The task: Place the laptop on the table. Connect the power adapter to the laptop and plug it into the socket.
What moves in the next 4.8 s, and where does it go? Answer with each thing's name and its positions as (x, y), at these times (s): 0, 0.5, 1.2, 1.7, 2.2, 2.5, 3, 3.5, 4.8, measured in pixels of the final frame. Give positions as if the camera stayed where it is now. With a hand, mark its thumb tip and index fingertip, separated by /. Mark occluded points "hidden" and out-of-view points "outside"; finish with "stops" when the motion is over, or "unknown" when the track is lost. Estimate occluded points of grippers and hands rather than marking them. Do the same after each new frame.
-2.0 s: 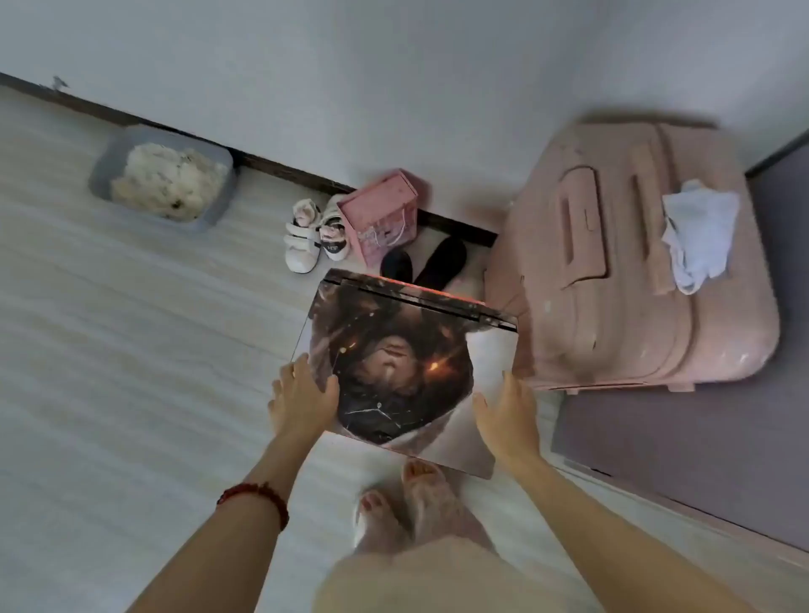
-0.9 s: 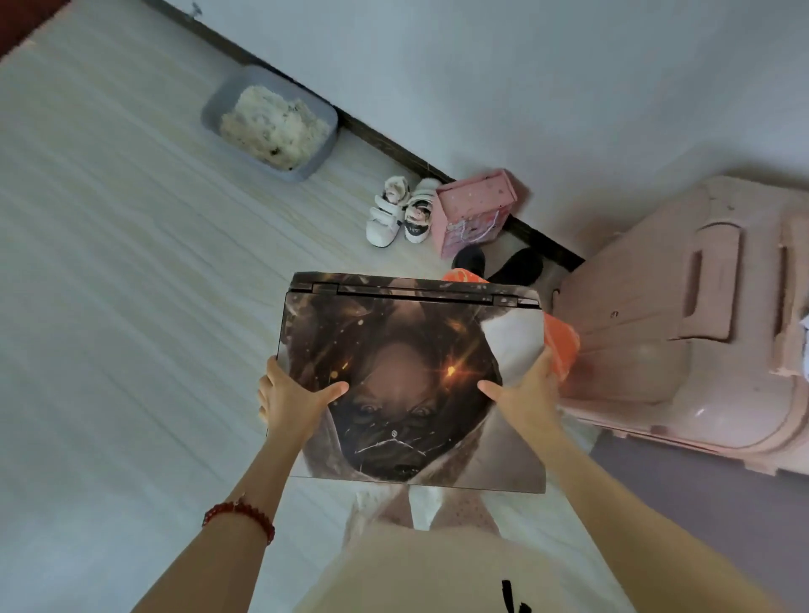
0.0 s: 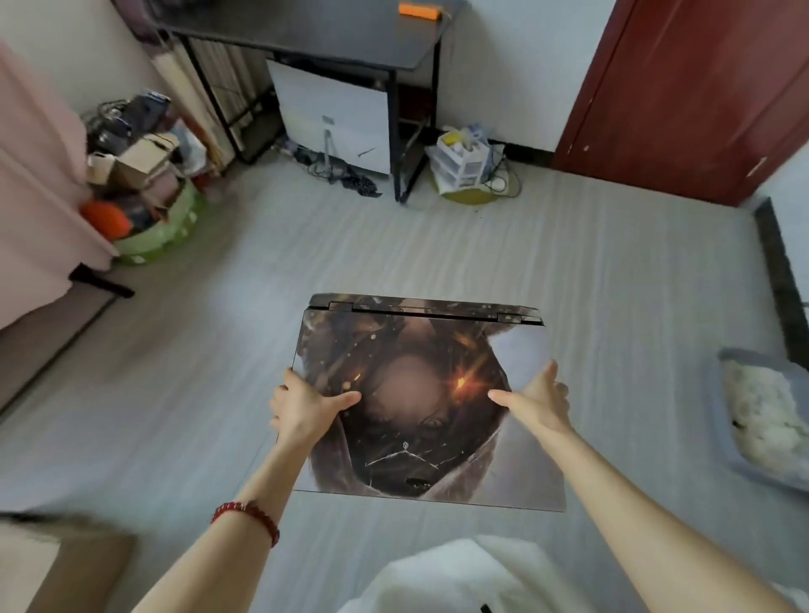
laptop with printed portrait lid: (422, 398) (349, 221) (285, 107) (293, 58) (319, 54) (331, 62) (334, 68) (335, 68) hidden
left hand: (361, 392)/(304, 380) (290, 191)/(242, 197) (228, 56)/(191, 59) (247, 3)/(221, 7) outside (292, 3)/(278, 3) (298, 8)/(284, 8) (298, 9)/(281, 7) (117, 67)/(115, 74)
right hand: (488, 392)/(552, 360) (384, 167)/(424, 142) (297, 49)/(330, 35) (301, 3)/(327, 1) outside outside/(351, 0) (342, 6)/(360, 8) (339, 9)/(361, 6) (147, 42)/(145, 50)

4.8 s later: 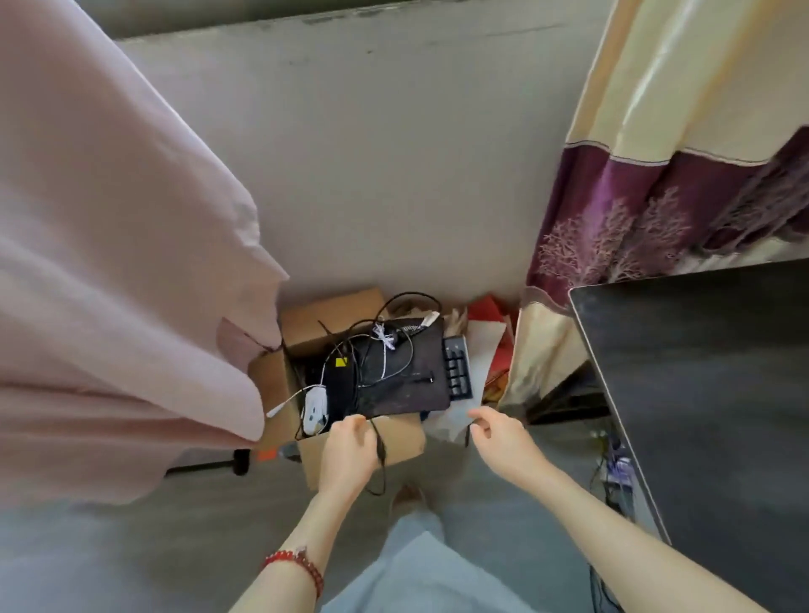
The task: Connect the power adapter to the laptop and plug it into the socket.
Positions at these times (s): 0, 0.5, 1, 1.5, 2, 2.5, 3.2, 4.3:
black power adapter with cables: (339, 377) (339, 377) (342, 375) (330, 346) (318, 258) (397, 148) hidden outside
left hand: (367, 427)/(364, 415) (397, 383)/(354, 362) (374, 375)/(370, 381) (328, 310)/(333, 321) (301, 166)/(299, 197) outside unknown
right hand: (474, 422)/(466, 410) (427, 369)/(427, 359) (424, 366)/(424, 349) (388, 316)/(391, 275) (362, 190)/(381, 110) outside unknown

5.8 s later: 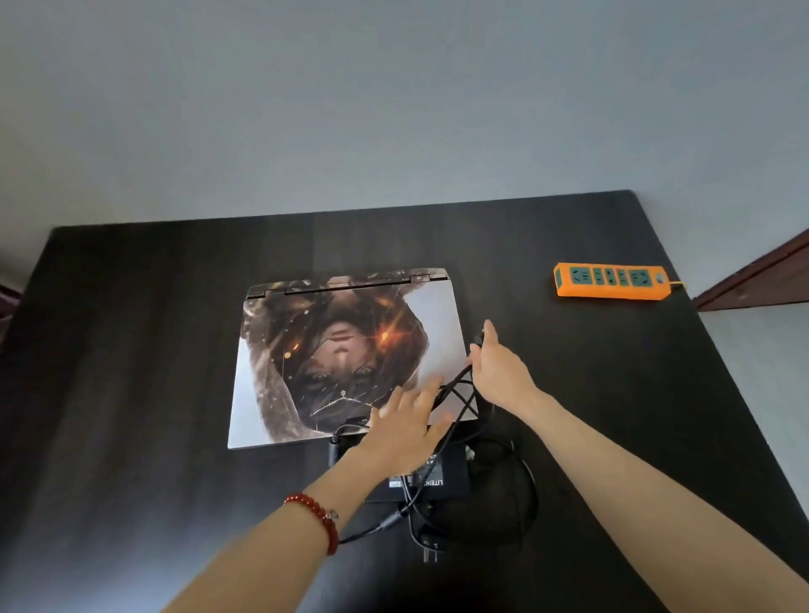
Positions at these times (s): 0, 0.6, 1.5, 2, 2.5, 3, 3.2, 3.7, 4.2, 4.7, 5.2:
black power adapter with cables: (420, 475) (406, 453) (439, 375) (441, 379) (440, 374) (438, 374) (442, 388) (399, 458) (414, 475) (434, 476) (516, 424)
left hand: (444, 410)/(439, 373) (358, 303)/(349, 282) (371, 272)/(374, 284) (360, 277)/(364, 283) (361, 276)/(361, 285) (362, 281)/(362, 283) (360, 282)/(361, 278) (345, 427)/(339, 407) (359, 457)/(344, 428) (413, 521)/(391, 442) (510, 458)/(475, 407)
right hand: (472, 348)/(491, 316) (426, 214)/(412, 222) (395, 258)/(390, 259) (384, 261)/(382, 266) (393, 268)/(382, 271) (391, 266)/(381, 272) (395, 266)/(382, 263) (448, 385)/(436, 370) (460, 542)/(429, 487) (486, 575)/(466, 535) (616, 383)/(628, 352)

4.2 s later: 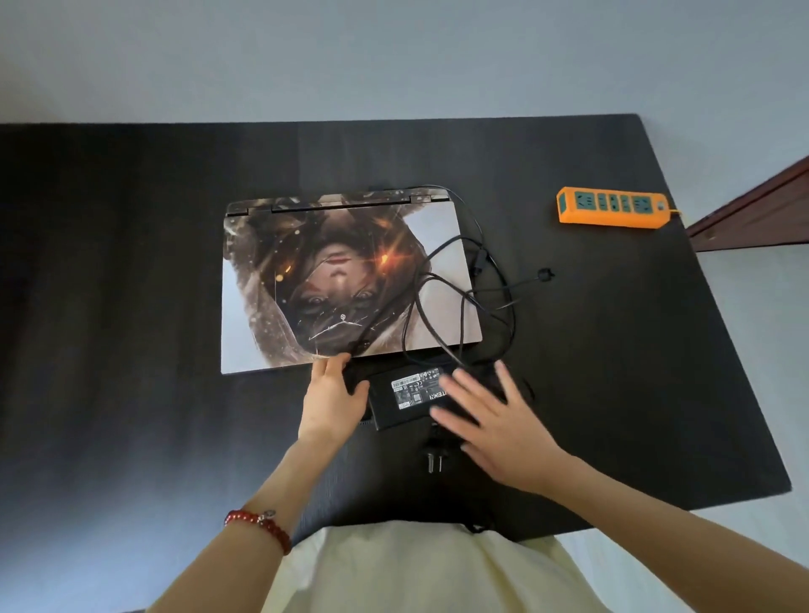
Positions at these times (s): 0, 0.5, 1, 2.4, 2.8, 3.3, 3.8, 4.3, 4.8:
black power adapter with cables: (420, 394) (437, 395) (519, 341) (511, 178) (542, 166) (520, 177) (512, 182) stops
left hand: (363, 379)/(345, 352) (418, 437)/(394, 365) (520, 373)/(484, 327) (522, 202)/(488, 166) (573, 188)/(566, 136) (559, 166)/(553, 139) (553, 207)/(550, 182) (570, 219)/(563, 191) (578, 216)/(567, 190)
right hand: (466, 453)/(437, 404) (489, 480)/(470, 447) (629, 298)/(643, 268) (623, 149)/(608, 131) (654, 142)/(660, 139) (658, 147)/(640, 144) (609, 181)/(608, 179) (613, 178)/(605, 178) (617, 177)/(610, 177)

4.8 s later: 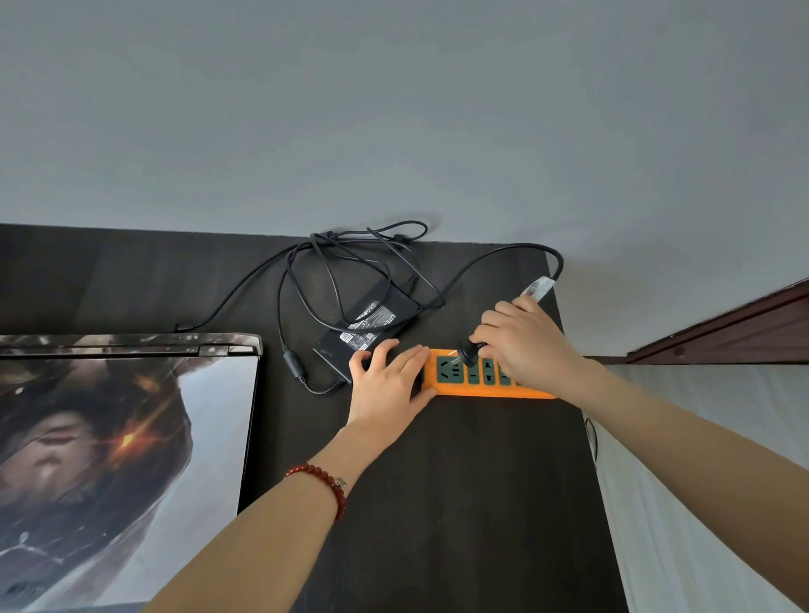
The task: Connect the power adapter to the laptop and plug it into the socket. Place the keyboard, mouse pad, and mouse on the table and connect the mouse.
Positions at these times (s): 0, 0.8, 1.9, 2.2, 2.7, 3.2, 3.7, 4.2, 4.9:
left hand: (432, 385)/(424, 346) (431, 393)/(423, 352) (426, 393)/(420, 353) (425, 396)/(420, 354) (380, 399)/(375, 366) outside unknown
right hand: (479, 345)/(475, 340) (471, 372)/(473, 365) (450, 359)/(456, 358) (447, 362)/(453, 358) (455, 384)/(452, 355) outside outside outside outside

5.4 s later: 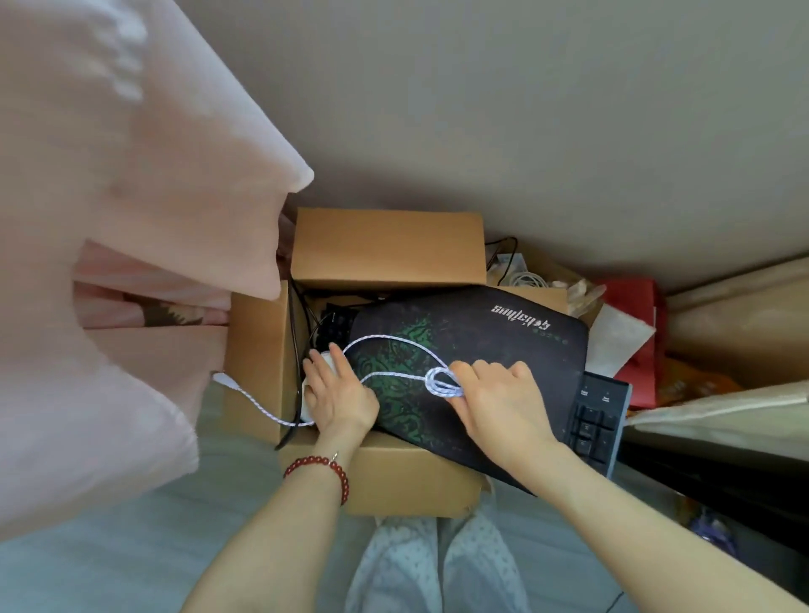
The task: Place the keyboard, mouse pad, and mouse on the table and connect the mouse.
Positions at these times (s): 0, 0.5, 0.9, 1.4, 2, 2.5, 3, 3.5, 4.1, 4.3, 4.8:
white wired mouse: (321, 382) (335, 388) (442, 408) (473, 410) (409, 358) (400, 377) (359, 385) (433, 413) hidden hidden hidden
black and green mouse pad: (461, 373) (461, 373) (461, 373) (461, 373) (465, 377) (453, 373) (420, 360) (578, 409) hidden hidden hidden
black keyboard: (597, 420) (597, 420) (597, 420) (597, 420) (587, 427) (571, 422) (535, 412) (764, 498) hidden hidden hidden
left hand: (360, 383)/(327, 344) (366, 384)/(361, 367) (404, 361)/(407, 381) (453, 369)/(470, 367) (426, 382)/(446, 379) (396, 414)/(416, 406) (345, 437)/(369, 422) (413, 447)/(445, 437) unknown
right hand: (451, 393)/(456, 371) (479, 406)/(488, 365) (517, 381)/(529, 324) (514, 408)/(507, 343) (561, 396)/(653, 367) (536, 389)/(593, 397) (498, 384)/(563, 379) (719, 451)/outside unknown

